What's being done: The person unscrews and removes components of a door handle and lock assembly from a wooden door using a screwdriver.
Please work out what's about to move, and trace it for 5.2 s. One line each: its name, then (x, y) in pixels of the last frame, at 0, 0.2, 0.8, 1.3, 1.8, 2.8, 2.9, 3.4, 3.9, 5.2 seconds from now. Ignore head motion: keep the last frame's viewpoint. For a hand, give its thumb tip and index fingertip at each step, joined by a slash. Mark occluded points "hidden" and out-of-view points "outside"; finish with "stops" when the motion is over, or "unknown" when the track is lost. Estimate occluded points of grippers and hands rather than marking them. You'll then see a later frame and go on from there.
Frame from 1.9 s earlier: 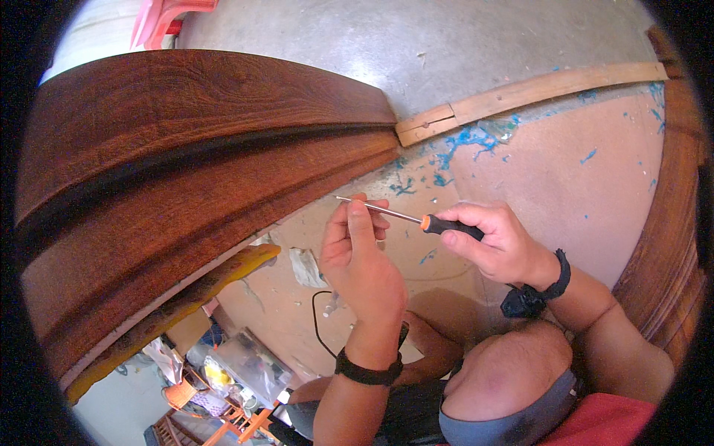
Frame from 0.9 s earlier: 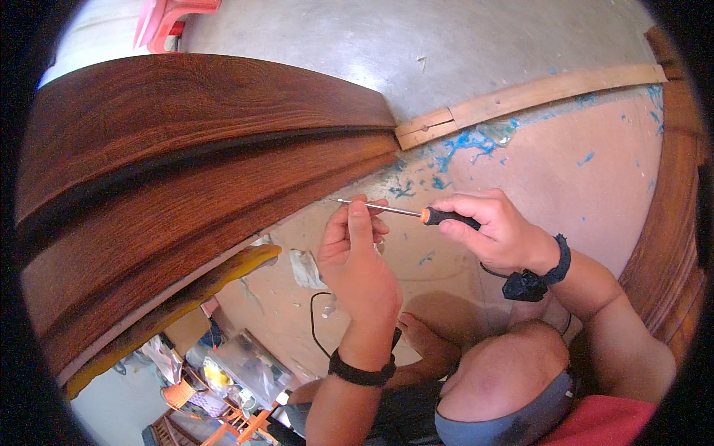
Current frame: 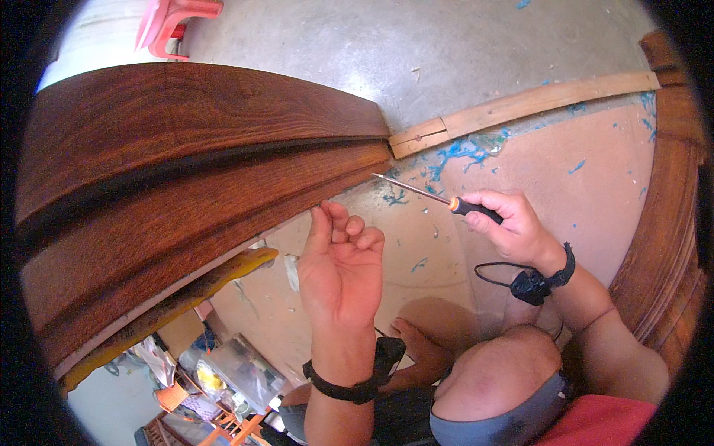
black and orange screwdriver: (453, 204) (448, 212) (443, 219) (443, 216) (444, 219) (412, 224) (410, 225) (413, 228) (413, 228) (448, 205)
left hand: (307, 211)/(322, 204) (308, 210)/(319, 209) (305, 217)/(307, 224) (307, 213)/(317, 212) (313, 209)/(315, 215) (317, 212)/(325, 211) (323, 211)/(329, 205) (333, 213)/(340, 203) (333, 210)/(340, 202) (307, 211)/(320, 206)
right hand: (467, 221)/(458, 204) (461, 228)/(452, 212) (457, 233)/(449, 217) (458, 232)/(451, 216) (458, 234)/(450, 216) (428, 238)/(422, 222) (427, 239)/(422, 224) (428, 243)/(421, 229) (428, 242)/(419, 229) (460, 220)/(454, 204)

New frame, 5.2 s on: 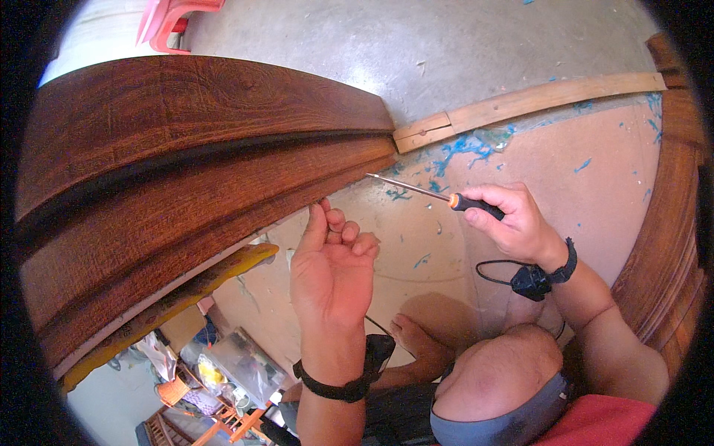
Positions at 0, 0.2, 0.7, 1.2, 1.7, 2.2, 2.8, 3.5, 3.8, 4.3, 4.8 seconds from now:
black and orange screwdriver: (453, 201) (448, 207) (442, 214) (439, 219) (439, 218) (440, 221) (422, 222) (409, 220) (415, 218) (425, 212) (438, 209)
thin strip of blue plastic film: hidden hidden hidden hidden (325, 202) (315, 205) (308, 211) (311, 213) (309, 217) (311, 226) (306, 215)
left hand: (309, 205)/(322, 200) (308, 204)/(322, 198) (318, 203)/(322, 209) (315, 205)/(319, 214) (321, 208)/(331, 203) (311, 211)/(317, 212) (301, 223)/(306, 225) (299, 227)/(311, 230) (297, 233)/(309, 236) (312, 223)/(321, 227) (303, 211)/(311, 209)
right hand: (466, 217)/(459, 200) (461, 223)/(455, 207) (455, 229)/(448, 214) (453, 233)/(444, 216) (453, 234)/(444, 218) (454, 236)/(445, 218) (439, 237)/(430, 220) (425, 235)/(418, 218) (430, 235)/(423, 217) (440, 228)/(433, 210) (450, 224)/(444, 208)

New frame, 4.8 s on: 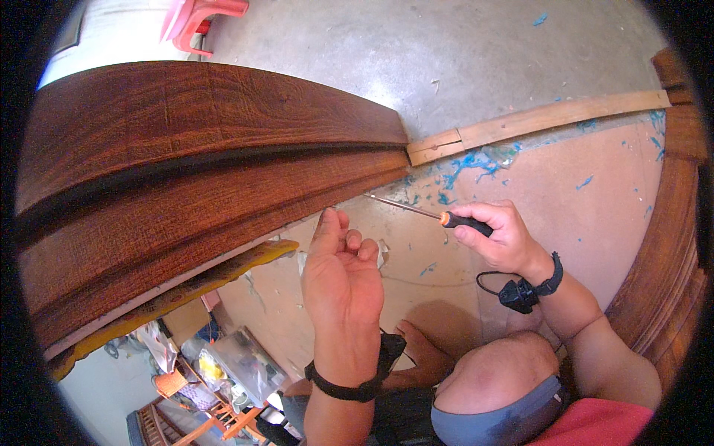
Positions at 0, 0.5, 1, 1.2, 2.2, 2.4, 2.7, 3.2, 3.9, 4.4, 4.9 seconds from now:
black and orange screwdriver: (444, 219) (441, 225) (425, 227) (421, 223) (405, 234) (426, 226) (440, 215) (442, 213) (451, 205) (449, 205) (441, 213)
thin strip of blue plastic film: (325, 217) (304, 221) (330, 221) (329, 210) (331, 212) (332, 215) hidden hidden hidden hidden hidden
left hand: (322, 213)/(330, 212) (291, 226)/(301, 231) (325, 228)/(332, 225) (328, 219)/(328, 217) (330, 223)/(335, 215) (336, 223)/(337, 220) (343, 216)/(343, 222) (357, 223)/(341, 227) (338, 207)/(342, 210) (338, 204)/(338, 207) (338, 206)/(336, 207)
right hand: (455, 233)/(450, 218) (454, 239)/(446, 224) (441, 242)/(435, 224) (437, 240)/(432, 219) (424, 249)/(418, 229) (442, 242)/(438, 222) (456, 232)/(454, 212) (459, 228)/(458, 208) (464, 221)/(464, 203) (460, 219)/(460, 200) (454, 226)/(453, 207)

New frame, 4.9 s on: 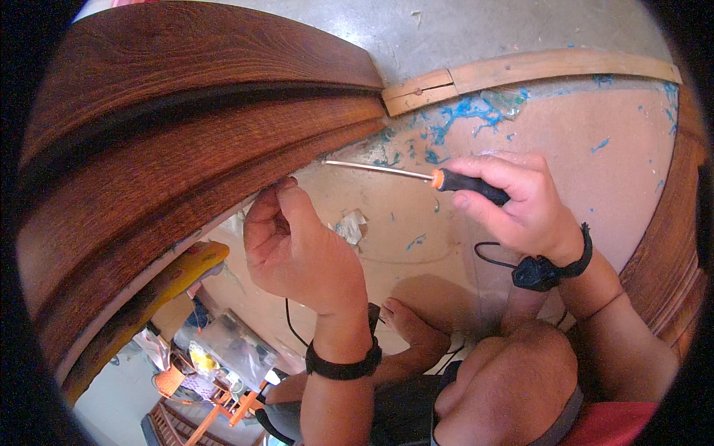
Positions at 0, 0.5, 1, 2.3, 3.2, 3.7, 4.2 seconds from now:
black and orange screwdriver: (436, 180) (426, 185) (431, 192) (456, 167) (436, 183) (424, 190) (419, 192)
left hand: (287, 180)/(286, 180) (334, 183)/(335, 174) (333, 187)/(340, 177) (299, 174)/(299, 181) (294, 182)/(298, 186) (321, 179)/(325, 175) (325, 182)/(330, 176)
right hand: (457, 198)/(453, 171) (446, 203)/(443, 173) (452, 214)/(450, 181) (474, 190)/(471, 162) (456, 203)/(453, 173) (445, 212)/(442, 184) (441, 214)/(437, 182)

